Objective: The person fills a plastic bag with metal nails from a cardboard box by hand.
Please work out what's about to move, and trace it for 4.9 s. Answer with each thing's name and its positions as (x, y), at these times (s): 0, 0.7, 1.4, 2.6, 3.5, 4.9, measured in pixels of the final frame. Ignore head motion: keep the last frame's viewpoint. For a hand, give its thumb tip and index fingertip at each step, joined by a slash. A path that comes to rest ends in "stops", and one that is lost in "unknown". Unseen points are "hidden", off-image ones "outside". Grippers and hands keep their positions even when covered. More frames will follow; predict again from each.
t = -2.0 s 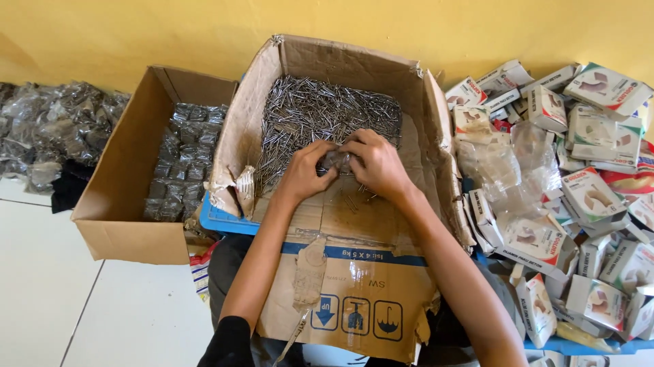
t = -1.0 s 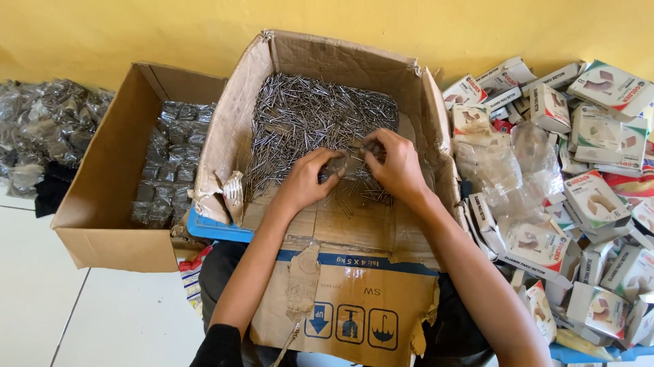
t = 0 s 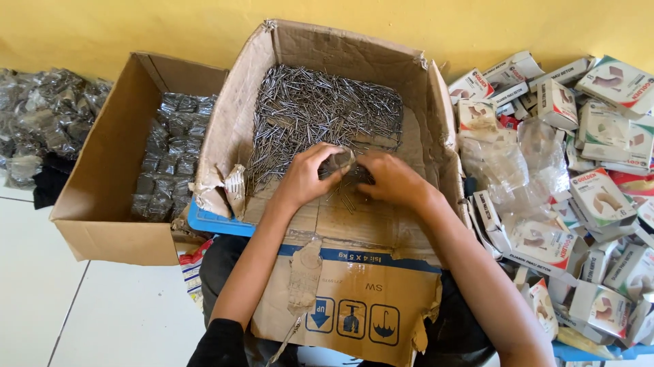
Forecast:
left hand: (349, 172)/(343, 156) (336, 154)/(334, 144) (336, 150)/(329, 136) (342, 164)/(339, 157) (340, 165)/(341, 159) (339, 173)/(342, 139)
right hand: (360, 188)/(357, 168) (346, 165)/(343, 142) (355, 162)/(354, 135) (376, 172)/(372, 159) (359, 144)/(364, 134) (353, 165)/(347, 157)

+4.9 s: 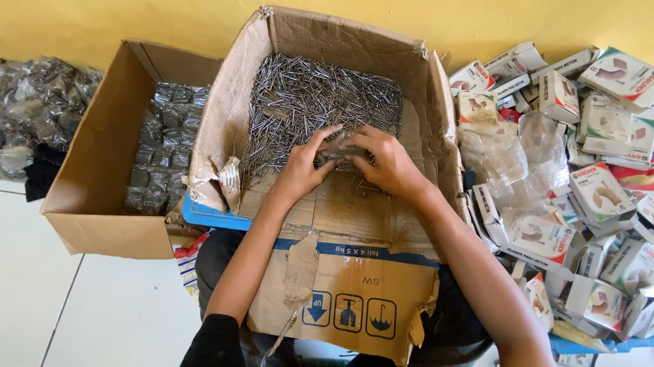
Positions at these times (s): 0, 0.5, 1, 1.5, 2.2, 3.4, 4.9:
left hand: (336, 166)/(339, 131) (337, 161)/(340, 141) (333, 157)/(338, 141) (332, 156)/(336, 143) (331, 153)/(328, 140) (341, 169)/(343, 148) (335, 155)/(337, 152)
right hand: (351, 157)/(344, 150) (362, 152)/(353, 151) (357, 153)/(350, 141) (359, 155)/(351, 137) (358, 152)/(355, 145) (358, 153)/(352, 155) (353, 139)/(360, 131)

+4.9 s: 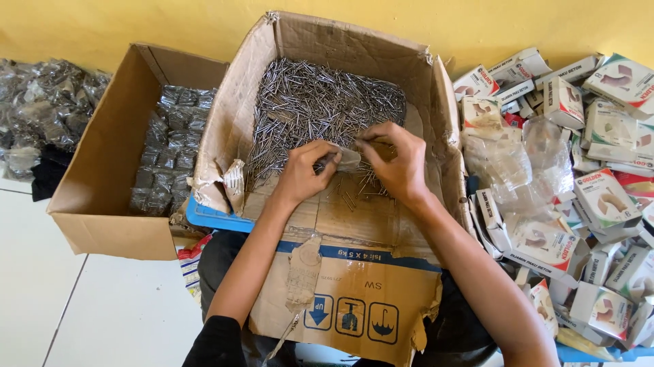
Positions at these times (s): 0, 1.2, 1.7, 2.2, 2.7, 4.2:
left hand: (339, 159)/(341, 156) (342, 159)/(338, 146) (344, 170)/(343, 153) (345, 171)/(350, 157) (343, 169)/(349, 153) (356, 158)/(337, 148)
right hand: (357, 142)/(364, 135) (374, 149)/(371, 136) (354, 156)/(355, 148) (341, 170)/(346, 169) (344, 167)/(351, 167) (361, 167)/(355, 154)

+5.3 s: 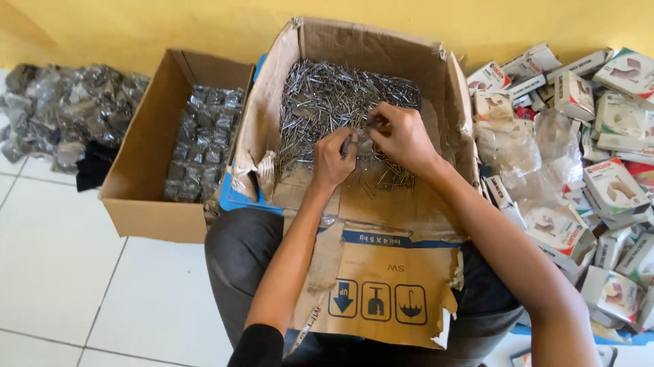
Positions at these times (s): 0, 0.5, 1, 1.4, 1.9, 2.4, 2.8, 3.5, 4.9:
small clear plastic bag of nails: (354, 142) (369, 134) (364, 140) (370, 127) (368, 131) (355, 114) (358, 121) (371, 133) (371, 130)
left hand: (355, 135)/(357, 141) (370, 139)/(375, 139) (362, 146)/(369, 147) (370, 140)/(373, 125) (365, 138)/(368, 127) (353, 123)/(357, 108) (358, 118)/(362, 116) (380, 137)/(374, 126) (378, 140)/(376, 124)
right hand: (370, 131)/(369, 122) (378, 127)/(377, 121) (378, 148)/(374, 145) (389, 167)/(387, 142) (400, 146)/(398, 141) (376, 153)/(368, 130) (381, 158)/(368, 148) (396, 134)/(384, 115) (390, 157)/(390, 149)

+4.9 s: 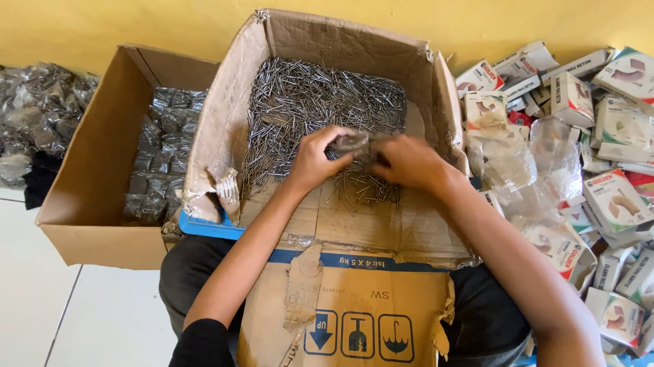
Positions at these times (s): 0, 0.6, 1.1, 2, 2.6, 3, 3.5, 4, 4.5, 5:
right hand: (372, 173)/(372, 163) (378, 154)/(374, 143) (372, 139)/(372, 129) (369, 140)/(366, 135) (380, 158)/(372, 146) (381, 154)/(370, 144) (380, 154)/(370, 141) (382, 153)/(368, 136) (384, 149)/(383, 130) (385, 172)/(382, 162)

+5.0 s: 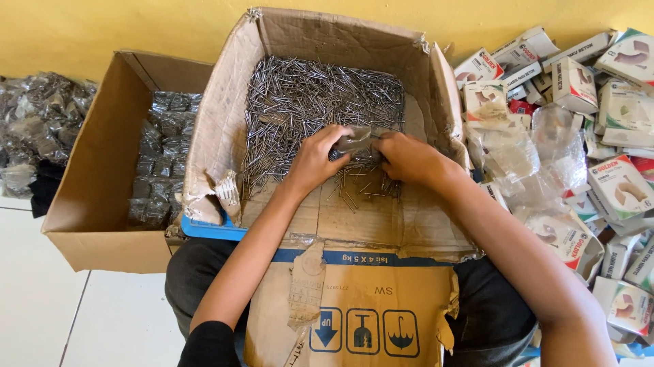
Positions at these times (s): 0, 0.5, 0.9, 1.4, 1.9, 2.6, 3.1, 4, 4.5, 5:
small clear plastic bag of nails: (355, 142) (354, 147) (355, 146) (355, 145) (355, 146) (351, 152) (350, 144) (349, 145) (352, 148) (346, 156)
left hand: (350, 155)/(353, 135) (352, 158)/(350, 147) (357, 153)/(345, 146) (362, 152)/(346, 144) (364, 155)/(348, 144) (368, 162)/(349, 143) (365, 157)/(347, 141) (348, 140)/(349, 140) (352, 145)/(350, 148) (347, 156)/(349, 153)
right hand: (385, 167)/(382, 156) (383, 156)/(382, 143) (384, 149)/(380, 140) (386, 148)/(373, 131) (379, 126)/(377, 114) (361, 141)/(360, 138) (373, 131)/(370, 125) (376, 150)/(375, 139) (372, 138)/(368, 129) (358, 150)/(354, 150)

